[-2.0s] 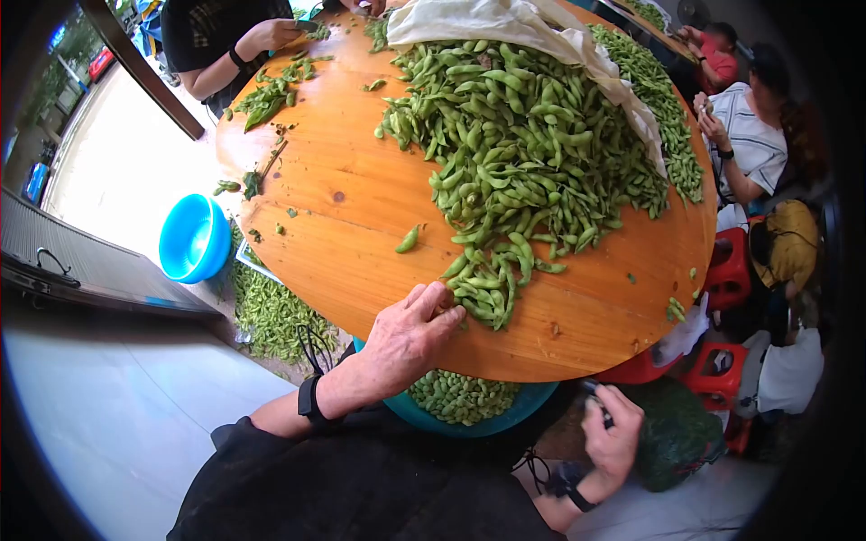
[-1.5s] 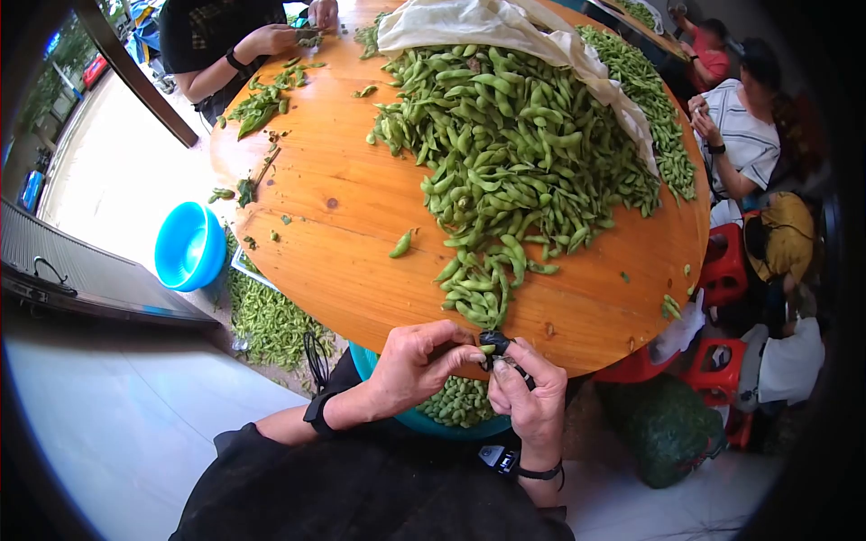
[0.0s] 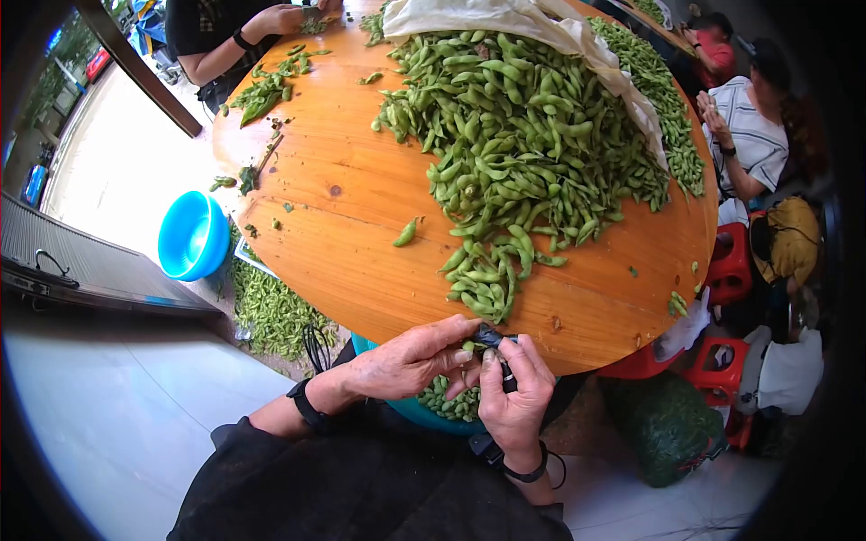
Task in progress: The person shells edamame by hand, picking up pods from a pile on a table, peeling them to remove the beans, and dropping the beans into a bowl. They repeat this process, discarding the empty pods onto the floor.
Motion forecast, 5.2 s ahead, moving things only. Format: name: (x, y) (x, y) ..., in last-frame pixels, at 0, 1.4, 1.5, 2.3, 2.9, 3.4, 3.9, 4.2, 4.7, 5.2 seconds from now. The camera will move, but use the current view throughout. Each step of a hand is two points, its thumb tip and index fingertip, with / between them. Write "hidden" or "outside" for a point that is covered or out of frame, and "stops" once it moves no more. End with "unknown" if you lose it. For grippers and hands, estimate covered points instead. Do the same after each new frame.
small black shelling tool: (492, 341) (482, 352) (480, 352) (502, 346) (577, 402) (541, 347) (510, 324) (515, 334) stops
green edamame pod: (468, 348) (464, 356) (459, 353) (481, 351) (560, 418) hidden hidden hidden hidden hidden
green edamame pod: hidden hidden hidden hidden hidden hidden (500, 327) (501, 345) stops
left hand: (467, 357)/(492, 332) (455, 365)/(485, 341) (456, 362)/(486, 343) (476, 352)/(493, 340) (472, 421)/(502, 404) (469, 314)/(483, 297) (495, 325)/(487, 325) (488, 332)/(487, 346) (501, 349)/(487, 358) (498, 359)/(499, 351)
right hand: (489, 357)/(492, 345) (478, 368)/(482, 355) (475, 367)/(478, 354) (496, 359)/(495, 350) (582, 414)/(579, 407) (539, 363)/(537, 348) (506, 345)/(498, 329) (516, 352)/(506, 341) (511, 354)/(506, 339) (500, 352)/(501, 335)

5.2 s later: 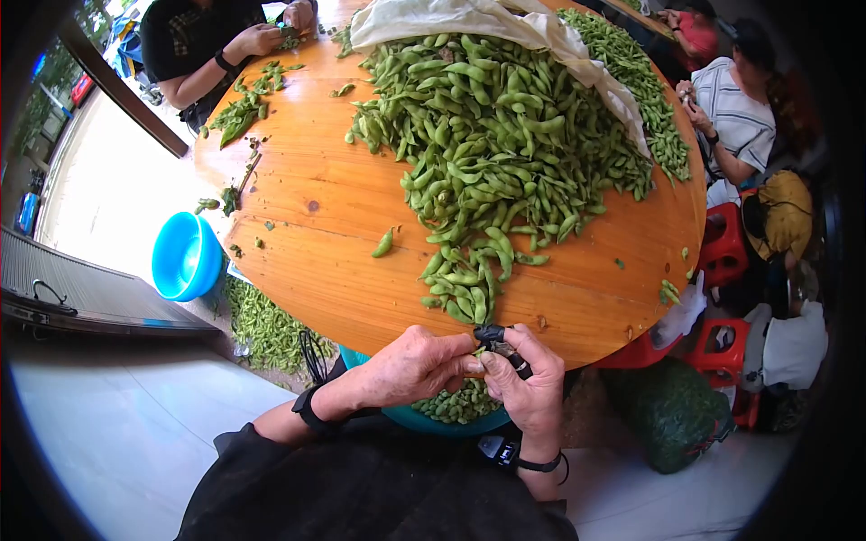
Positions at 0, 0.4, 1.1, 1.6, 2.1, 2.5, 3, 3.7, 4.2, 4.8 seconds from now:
small black shelling tool: (494, 337) (498, 338) (507, 331) (496, 342) (610, 406) (558, 395) (596, 387) (485, 353) (489, 347) (481, 344)
green edamame pod: (479, 350) (481, 355) (482, 350) (477, 358) (593, 425) (537, 401) hidden hidden hidden hidden
left hand: (480, 364)/(482, 354) (479, 361)/(477, 384) (473, 353)/(488, 361) (472, 361)/(483, 368) (441, 380)/(464, 368) (423, 308)/(430, 293) (462, 358)/(461, 352) (466, 363)/(463, 340) (462, 363)/(476, 326) (455, 348)/(475, 323)
right hand: (482, 356)/(483, 339) (488, 360)/(490, 344) (495, 348)/(506, 333) (489, 355)/(494, 336) (607, 417)/(606, 413) (543, 403)/(547, 387) (590, 398)/(596, 388) (488, 369)/(479, 353) (483, 364)/(481, 353) (474, 361)/(478, 344)

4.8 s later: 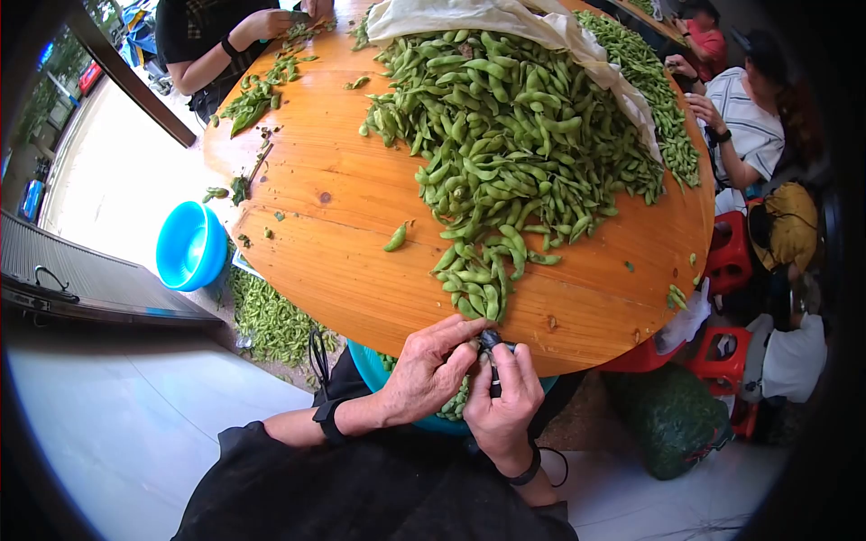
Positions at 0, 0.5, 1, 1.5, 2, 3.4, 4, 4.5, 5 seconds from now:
small black shelling tool: (492, 342) (573, 384) (592, 363) (501, 333) (499, 336) (489, 330) (497, 329) (571, 357) (610, 366)
green edamame pod: (478, 346) (558, 394) hidden hidden hidden hidden hidden hidden hidden
green edamame pod: (396, 238) (396, 238) (400, 243) (489, 340) (491, 343) (469, 334) (480, 340) (549, 357) hidden
left hand: (466, 345)/(487, 321) (455, 425)/(493, 419) (395, 246)/(394, 234) (466, 354)/(475, 346) (471, 343)/(479, 340) (461, 341)/(485, 330) (471, 343)/(493, 319) (492, 380)/(512, 378) (439, 288)/(459, 270)
right hand: (485, 360)/(489, 342) (568, 403)/(568, 387) (589, 380)/(587, 365) (504, 353)/(493, 330) (497, 357)/(491, 340) (485, 349)/(487, 330) (491, 348)/(494, 329) (560, 373)/(569, 360) (607, 381)/(611, 367)

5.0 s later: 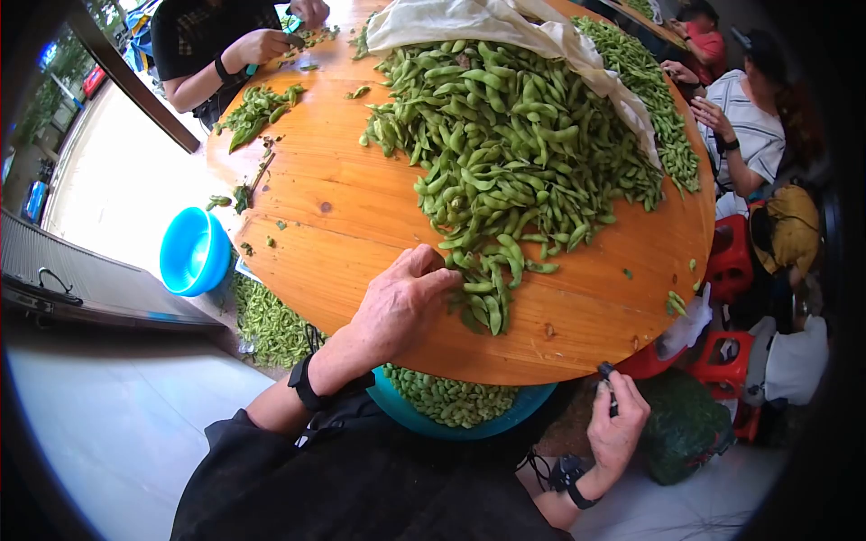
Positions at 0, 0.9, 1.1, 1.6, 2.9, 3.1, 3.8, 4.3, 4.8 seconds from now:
small black shelling tool: (608, 373) (496, 343) (498, 346) (488, 374) (542, 368) (601, 417) (504, 345) (497, 350) (499, 352)
green edamame pod: hidden (487, 351) (488, 356) (475, 386) (545, 379) (589, 412) hidden hidden hidden
left hand: (437, 296)/(456, 279) (478, 353)/(470, 353) (483, 354)/(473, 354) (467, 393)/(456, 396) (459, 303)/(471, 284) (459, 303)/(464, 291) (485, 352)/(479, 353) (493, 373)/(476, 367) (477, 354)/(498, 360)
right hand: (605, 388)/(608, 374) (496, 362)/(487, 345) (498, 366)/(491, 348) (492, 390)/(490, 378) (544, 377)/(536, 367) (592, 418)/(599, 410) (502, 365)/(495, 348) (497, 370)/(495, 357) (495, 369)/(500, 356)

